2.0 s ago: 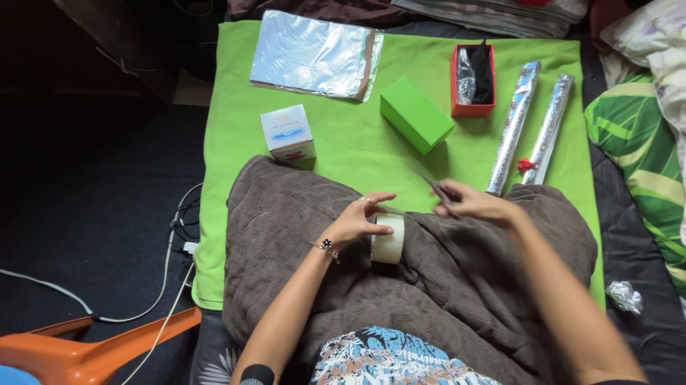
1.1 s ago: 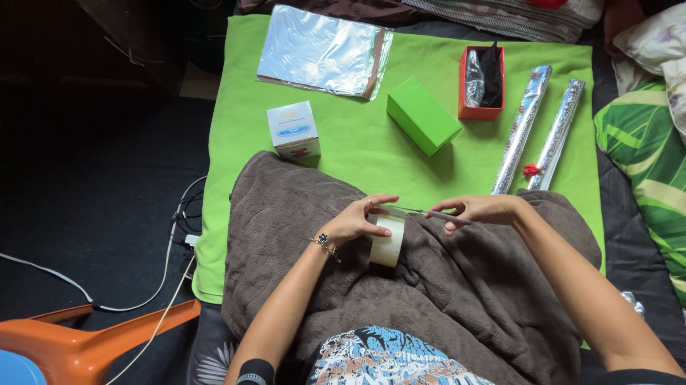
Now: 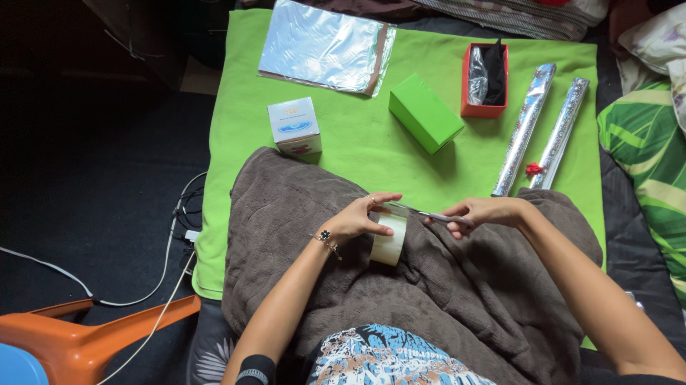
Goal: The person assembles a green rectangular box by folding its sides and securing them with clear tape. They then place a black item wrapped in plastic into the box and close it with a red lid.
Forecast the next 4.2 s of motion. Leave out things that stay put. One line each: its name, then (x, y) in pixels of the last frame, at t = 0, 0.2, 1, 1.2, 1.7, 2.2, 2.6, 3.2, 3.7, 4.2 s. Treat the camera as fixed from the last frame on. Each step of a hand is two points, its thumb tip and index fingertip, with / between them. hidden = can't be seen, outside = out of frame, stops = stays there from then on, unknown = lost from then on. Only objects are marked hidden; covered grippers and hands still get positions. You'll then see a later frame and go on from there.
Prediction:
scissors: (431, 215) (430, 215) (430, 213) (437, 216) (435, 184) (411, 180) (411, 182) (444, 214) (431, 212) (426, 210)
right hand: (445, 231)/(427, 222) (446, 234)/(428, 223) (445, 228)/(427, 218) (454, 227)/(436, 218) (443, 212)/(431, 190) (406, 200)/(405, 175) (408, 200)/(406, 176) (459, 231)/(442, 217) (446, 225)/(431, 216) (445, 223)/(427, 212)

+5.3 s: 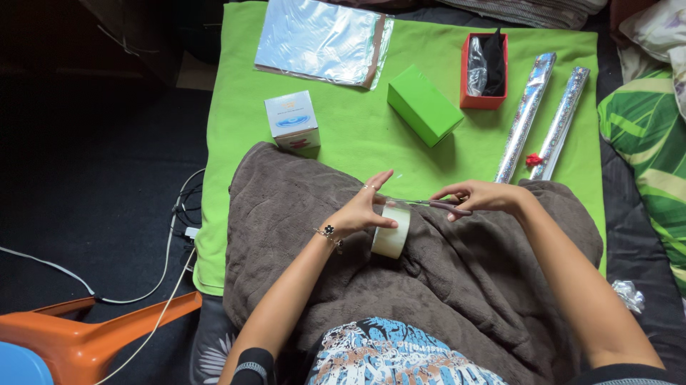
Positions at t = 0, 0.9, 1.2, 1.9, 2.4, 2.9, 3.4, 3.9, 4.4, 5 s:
roll of clear tape: (391, 231) (337, 149) stops
scissors: (431, 203) (437, 174) stops
green rectangular box: (424, 105) (424, 105) (424, 105) (424, 105) (415, 107) (426, 111) (400, 138) (401, 142) stops
small piece of clear tape: (397, 175) hidden hidden (432, 141) (476, 133) (491, 124) (427, 125) (414, 133) (409, 129) hidden
left hand: (396, 230)/(392, 170) (350, 155)/(371, 121) (369, 155)/(366, 108) (394, 170)/(385, 124) (432, 139)/(454, 115) (427, 137)/(448, 101) (387, 166)/(378, 118) (403, 140)/(403, 120) (402, 127)/(398, 126) (398, 118)/(395, 101)
right hand: (449, 219)/(433, 199) (443, 199)/(451, 177) (440, 187)/(441, 173) (444, 141)/(442, 140) (465, 158)/(479, 138) (482, 147)/(493, 131) (431, 133)/(430, 131) (428, 133)/(427, 133) (426, 135)/(422, 128) (429, 143)/(451, 101)

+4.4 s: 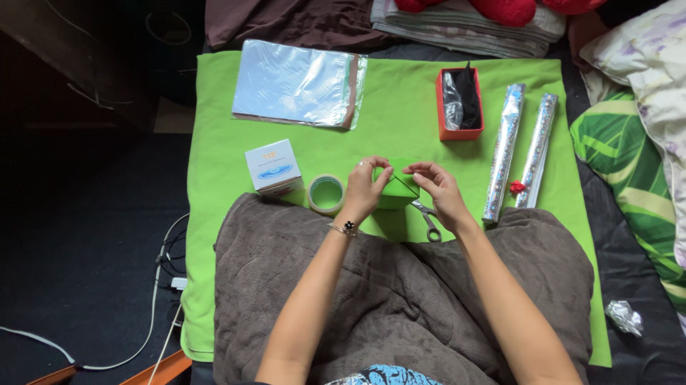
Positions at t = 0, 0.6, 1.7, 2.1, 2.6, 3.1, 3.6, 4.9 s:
left hand: (391, 170)/(387, 168) (387, 161)/(382, 144) (402, 180)/(399, 150) (401, 182)/(400, 148) (401, 182)/(400, 146) (399, 181)/(400, 147) (398, 181)/(401, 148) (392, 180)/(377, 134)
right hand: (416, 176)/(411, 169) (419, 183)/(437, 141) (419, 188)/(423, 159) (418, 188)/(423, 160) (418, 189)/(422, 160) (417, 189)/(421, 161) (406, 186)/(419, 162) (413, 182)/(418, 161)

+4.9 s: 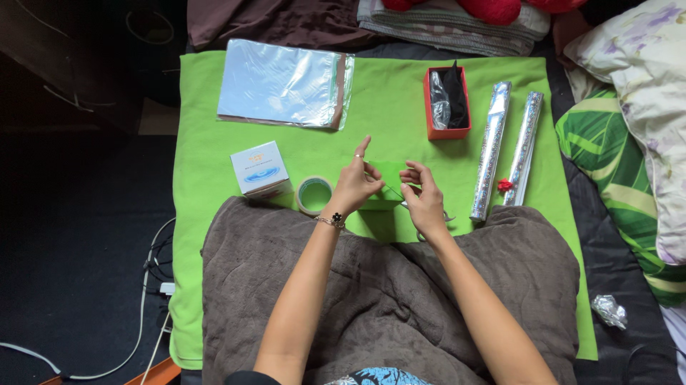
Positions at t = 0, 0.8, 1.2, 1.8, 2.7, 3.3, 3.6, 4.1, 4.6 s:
left hand: (382, 182)/(366, 136) (383, 183)/(363, 137) (381, 181)/(358, 137) (377, 183)/(352, 140) (378, 183)/(353, 141) (387, 181)/(357, 158) (377, 176)/(359, 162) (379, 174)/(360, 159) (382, 174)/(366, 159)
right hand: (404, 185)/(408, 163) (403, 186)/(408, 165) (400, 186)/(407, 165) (402, 184)/(406, 166) (393, 185)/(403, 166) (398, 181)/(405, 165) (394, 183)/(404, 164) (396, 195)/(405, 161) (396, 201)/(405, 162)

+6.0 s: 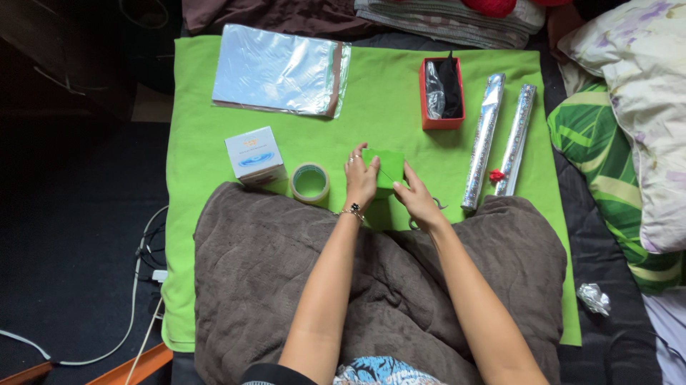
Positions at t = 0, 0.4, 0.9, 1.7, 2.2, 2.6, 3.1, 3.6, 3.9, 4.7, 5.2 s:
green rectangular box: (383, 173) (379, 176) (381, 179) (383, 179) (381, 182) (383, 181) (386, 179) (371, 164) (371, 177) (386, 155) (383, 151)
left hand: (377, 162)/(364, 148) (372, 165)/(359, 151) (382, 173)/(354, 151) (376, 168)/(356, 147) (379, 174)/(353, 154) (382, 175)/(356, 154) (358, 166)/(359, 155) (360, 191)/(349, 169) (354, 197)/(342, 180) (376, 177)/(383, 131) (363, 171)/(342, 144)
right hand: (394, 187)/(399, 165) (386, 180)/(399, 167) (390, 185)/(403, 166) (391, 182)/(403, 167) (390, 189)/(400, 174) (388, 182)/(406, 171) (399, 196)/(411, 173) (387, 205)/(389, 181) (394, 209)/(397, 194) (419, 197)/(423, 183) (402, 172)/(425, 143)

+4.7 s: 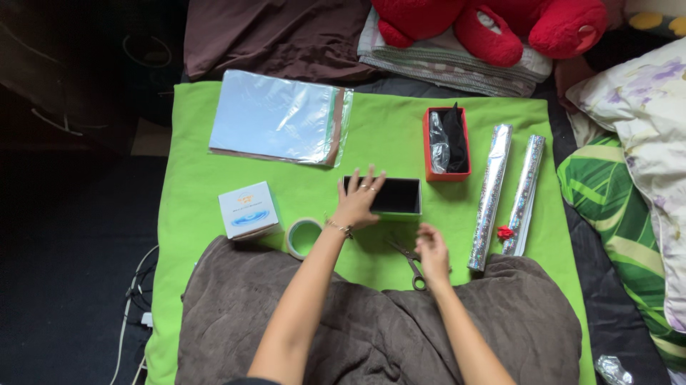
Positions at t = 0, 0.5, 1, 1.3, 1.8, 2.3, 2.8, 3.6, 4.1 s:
green rectangular box: (383, 198) (379, 195) (368, 196) (377, 187) (381, 169) stops
black cloth pouch: (456, 139) (456, 139) (456, 139) (456, 139) (465, 134) (435, 175) (398, 215) (401, 173) (383, 177)
left hand: (373, 218)/(381, 171) (359, 211)/(337, 181) (357, 197)/(332, 178) (360, 189)/(353, 170) (347, 189)/(345, 175) (421, 198)/(418, 169) (380, 181)/(379, 169) (370, 200)/(362, 177) (376, 208)/(359, 183)
right hand: (417, 239)/(422, 224) (400, 214)/(424, 184) (398, 224)/(403, 218) (445, 187)/(454, 179) (483, 145)/(486, 145) (435, 174)/(430, 172) (404, 205)/(411, 190) (405, 149)/(425, 146) (380, 167)/(392, 154)

